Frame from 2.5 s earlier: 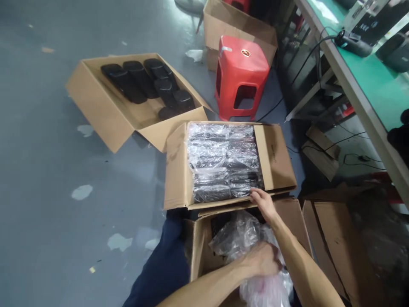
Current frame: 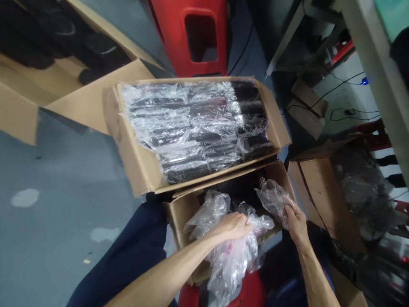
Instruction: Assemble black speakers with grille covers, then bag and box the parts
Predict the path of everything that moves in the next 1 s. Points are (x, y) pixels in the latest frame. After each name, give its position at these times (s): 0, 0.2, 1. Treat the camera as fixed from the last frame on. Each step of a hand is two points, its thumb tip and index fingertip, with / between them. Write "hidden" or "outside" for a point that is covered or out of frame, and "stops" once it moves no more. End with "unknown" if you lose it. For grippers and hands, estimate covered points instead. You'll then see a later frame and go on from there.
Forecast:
large wad of clear plastic bags: (229, 247) (241, 246) (215, 237)
right hand: (282, 202)/(277, 200) (265, 237)/(256, 231) (281, 202)/(279, 204)

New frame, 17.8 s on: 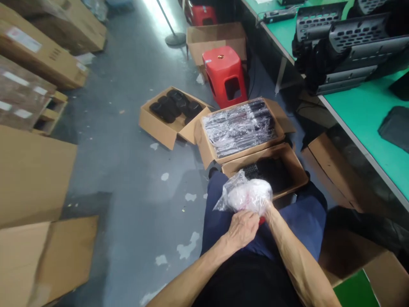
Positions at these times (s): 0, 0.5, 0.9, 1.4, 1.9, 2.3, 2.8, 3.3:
large wad of clear plastic bags: (248, 195) (255, 198) (260, 206) (272, 205) (320, 161) hidden hidden hidden
left hand: (255, 220)/(254, 227) (271, 228)/(267, 235) (250, 218)/(259, 208) (265, 205)/(260, 209) (274, 167)/(277, 158) (263, 166)/(266, 166) (246, 153)/(249, 153) (241, 139)/(242, 139)

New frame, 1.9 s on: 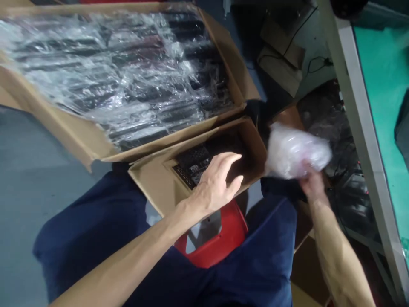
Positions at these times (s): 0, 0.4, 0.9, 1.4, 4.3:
black perforated grille cover: hidden hidden (198, 69) (183, 83) (203, 151)
left hand: (241, 178)/(246, 160) (220, 163)/(224, 161) (185, 141)/(191, 140) (166, 114)/(169, 110) (195, 141)/(203, 153)
right hand: (303, 160)/(303, 159) (270, 128)/(275, 130) (199, 66)/(200, 73) (212, 105)/(214, 105) (254, 173)/(256, 169)

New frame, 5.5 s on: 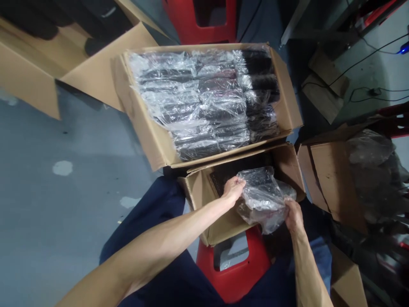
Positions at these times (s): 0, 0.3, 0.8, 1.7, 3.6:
black perforated grille cover: (256, 181) (255, 180) (233, 179) (233, 179) hidden
small bunch of clear plastic bags: (270, 210) (273, 211) (258, 198) (277, 203) (218, 187)
plastic-wrapped black grille cover: (263, 125) (263, 125) (263, 125) (263, 125) (245, 124)
left hand: (248, 180)/(245, 185) (245, 174)/(243, 183) (267, 210)/(270, 214) (259, 191)/(258, 196) (222, 157)/(217, 168)
right hand: (283, 200)/(284, 202) (285, 196)/(284, 200) (272, 183)/(269, 195) (281, 186)/(281, 196) (242, 125)/(242, 128)

